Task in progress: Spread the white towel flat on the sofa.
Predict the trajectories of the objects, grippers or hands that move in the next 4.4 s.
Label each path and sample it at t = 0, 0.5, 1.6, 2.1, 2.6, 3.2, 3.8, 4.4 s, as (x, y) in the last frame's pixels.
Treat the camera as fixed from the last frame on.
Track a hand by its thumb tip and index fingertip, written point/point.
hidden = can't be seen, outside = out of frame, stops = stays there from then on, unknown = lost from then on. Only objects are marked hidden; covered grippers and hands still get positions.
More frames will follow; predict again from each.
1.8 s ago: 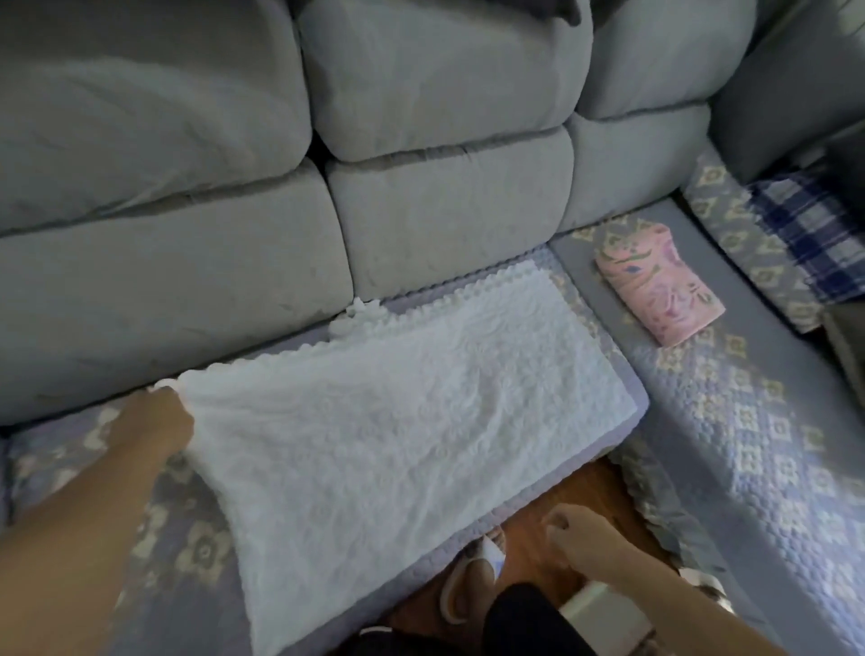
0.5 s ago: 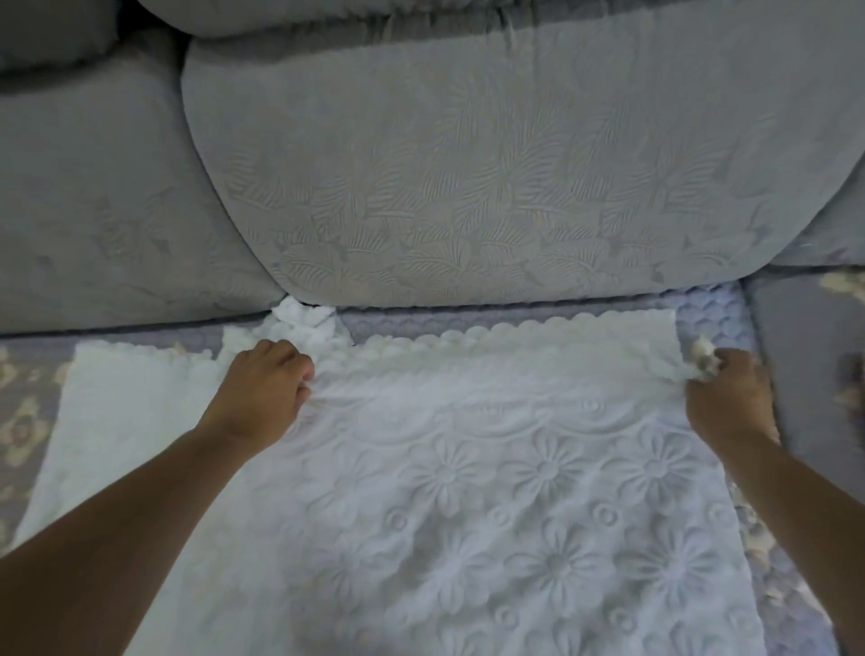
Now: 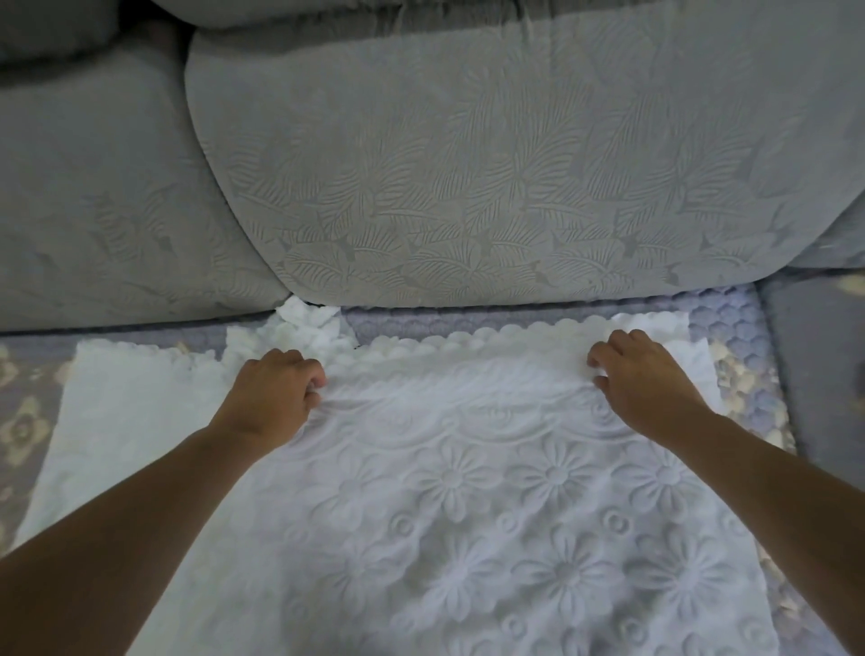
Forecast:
white embossed floral towel: (406, 500) (406, 489) (402, 489) (396, 489) (431, 493) (402, 491) (397, 497) (394, 483)
left hand: (310, 400)/(314, 389) (354, 397)/(353, 364) (334, 427)/(351, 409) (369, 432)/(365, 429) (535, 434)/(551, 388) (320, 382)/(302, 371) (257, 391)/(230, 392) (221, 350)/(224, 348)
right hand: (603, 380)/(600, 363) (594, 373)/(590, 363) (604, 371)/(604, 360) (603, 378)/(589, 367) (642, 384)/(631, 376) (613, 380)/(631, 368) (675, 375)/(688, 365) (653, 328)/(667, 320)

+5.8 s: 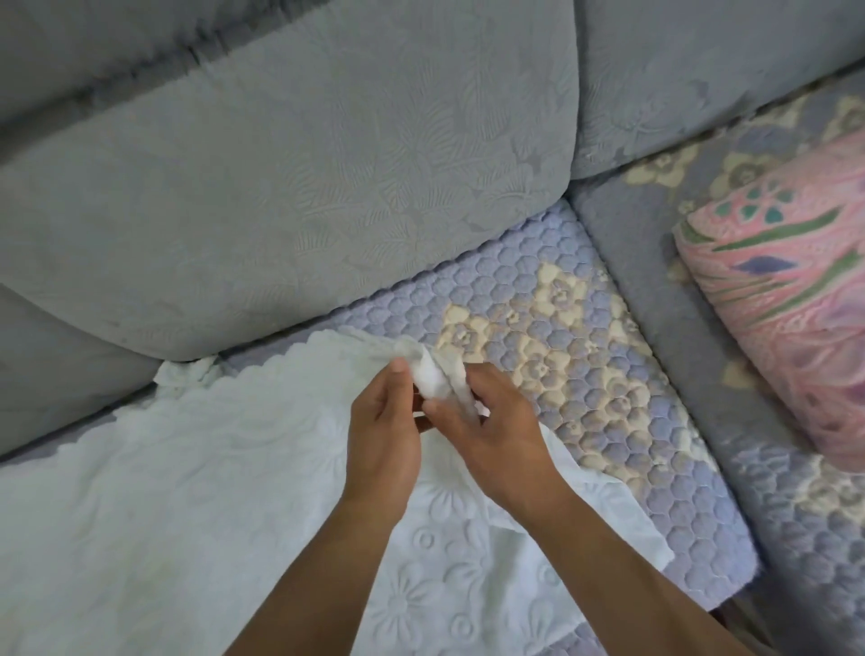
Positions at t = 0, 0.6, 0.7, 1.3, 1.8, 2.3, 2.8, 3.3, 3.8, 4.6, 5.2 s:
white embossed floral towel: (264, 514) (253, 523) (253, 525) (342, 554) outside hidden hidden hidden hidden hidden outside
left hand: (400, 359)/(442, 367) (414, 394)/(417, 407) (413, 399)/(419, 409) (349, 381)/(359, 397) outside unknown
right hand: (429, 395)/(432, 384) (454, 391)/(444, 364) (435, 400)/(427, 370) (594, 541)/(610, 490) outside unknown

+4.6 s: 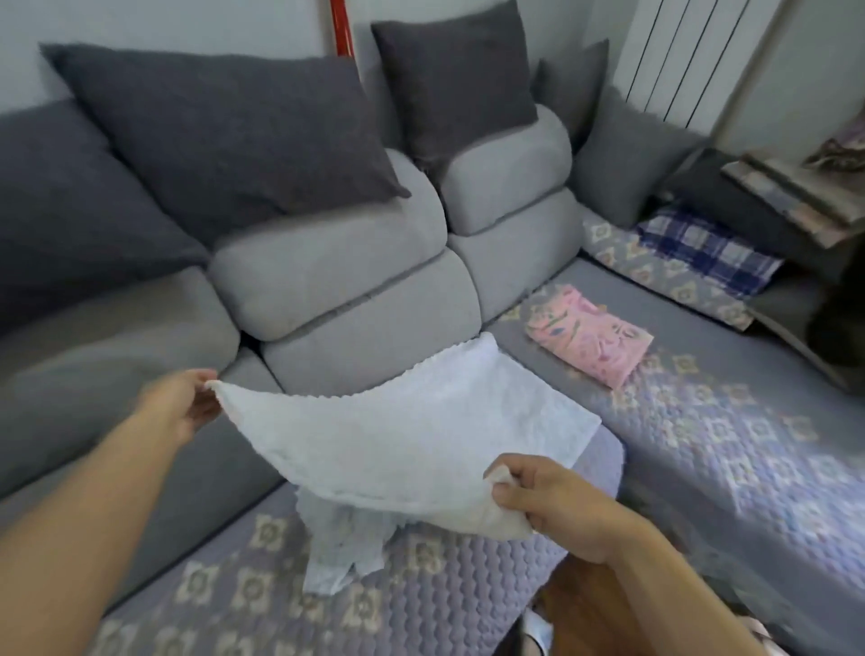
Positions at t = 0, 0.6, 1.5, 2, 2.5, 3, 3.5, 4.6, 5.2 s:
white embossed floral towel: (419, 433) (450, 446) (473, 451) (453, 453) (494, 468) (535, 428) (593, 298) (561, 440) (507, 437)
left hand: (203, 391)/(215, 380) (329, 355)/(334, 344) (470, 411)/(458, 398) (502, 584)/(476, 586) (508, 620)/(507, 592) (479, 517)/(476, 511) (451, 284)/(458, 277) (589, 562)/(567, 553) (427, 450)/(421, 465)
right hand: (488, 485)/(482, 497) (549, 467)/(533, 464) (578, 443)/(571, 449) (575, 450)/(571, 452) (621, 464)/(622, 466) (631, 409)/(617, 403) (623, 191)/(618, 187) (652, 427)/(649, 425) (515, 364)/(520, 366)

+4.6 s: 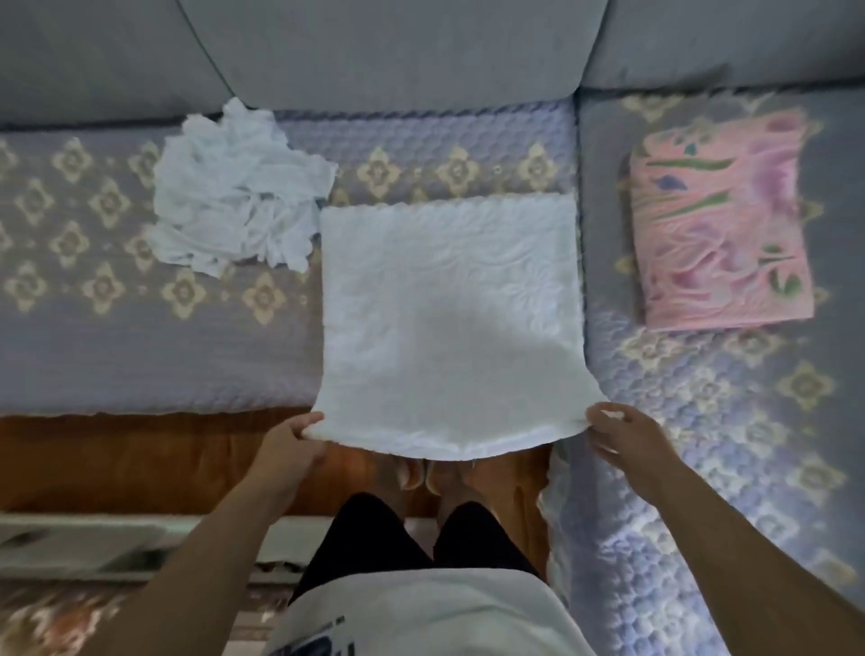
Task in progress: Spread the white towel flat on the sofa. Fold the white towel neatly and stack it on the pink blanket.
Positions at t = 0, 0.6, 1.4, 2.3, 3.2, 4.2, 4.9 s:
white embossed floral towel: (453, 325) (446, 254) (440, 235) (433, 246) (434, 242) (523, 225) (545, 218)
left hand: (324, 451)/(326, 423) (337, 205)/(329, 217) (341, 277)/(342, 280) (371, 252)/(357, 230) (362, 255)/(347, 227) (507, 249)/(497, 221) (535, 258)/(515, 222)
right hand: (589, 415)/(590, 410) (558, 187)/(569, 198) (414, 233)/(424, 202) (514, 215)/(538, 194) (417, 280)/(432, 258) (578, 235)/(571, 213) (523, 207)/(536, 171)

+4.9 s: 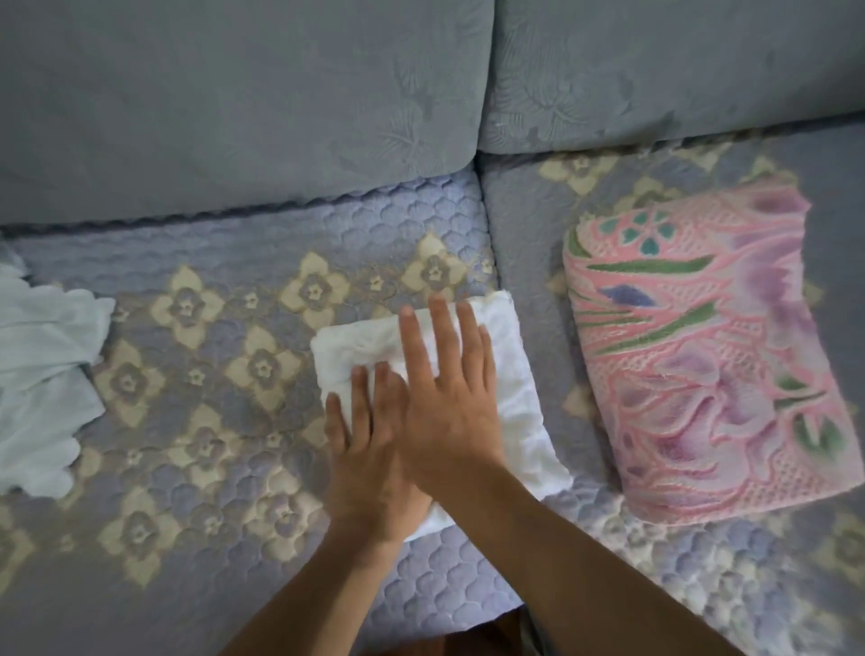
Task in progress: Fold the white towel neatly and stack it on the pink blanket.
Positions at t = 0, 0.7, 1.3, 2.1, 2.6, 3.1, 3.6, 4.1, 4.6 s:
white embossed floral towel: (439, 406) (442, 454) hidden outside hidden hidden hidden hidden hidden
thin white lace-pattern towel: (43, 379) (43, 379) (43, 379) (43, 379) (43, 379) (140, 328) outside hidden hidden
left hand: (442, 437)/(406, 374) (369, 391)/(334, 383) (753, 208)/(708, 142) (706, 361)/(680, 283) (162, 586)/(163, 586) outside unknown
right hand: (407, 371)/(420, 309) (478, 396)/(522, 368) (855, 426)/(852, 415) (763, 298)/(802, 257) (317, 482)/(322, 453) outside/(25, 417) unknown

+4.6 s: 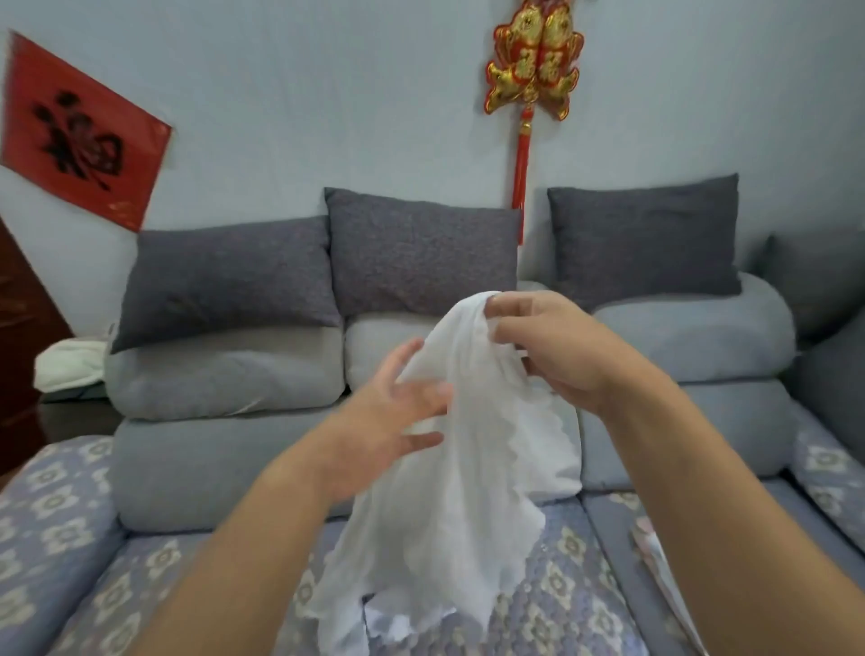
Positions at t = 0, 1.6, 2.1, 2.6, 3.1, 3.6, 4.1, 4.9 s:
thin white lace-pattern towel: (453, 480) (430, 560) (436, 567) (443, 576) (437, 253) (428, 433) (457, 579) (468, 653)
left hand: (457, 390)/(427, 337) (202, 563)/(213, 559) unknown
right hand: (492, 336)/(480, 343) (617, 548)/(596, 524) unknown

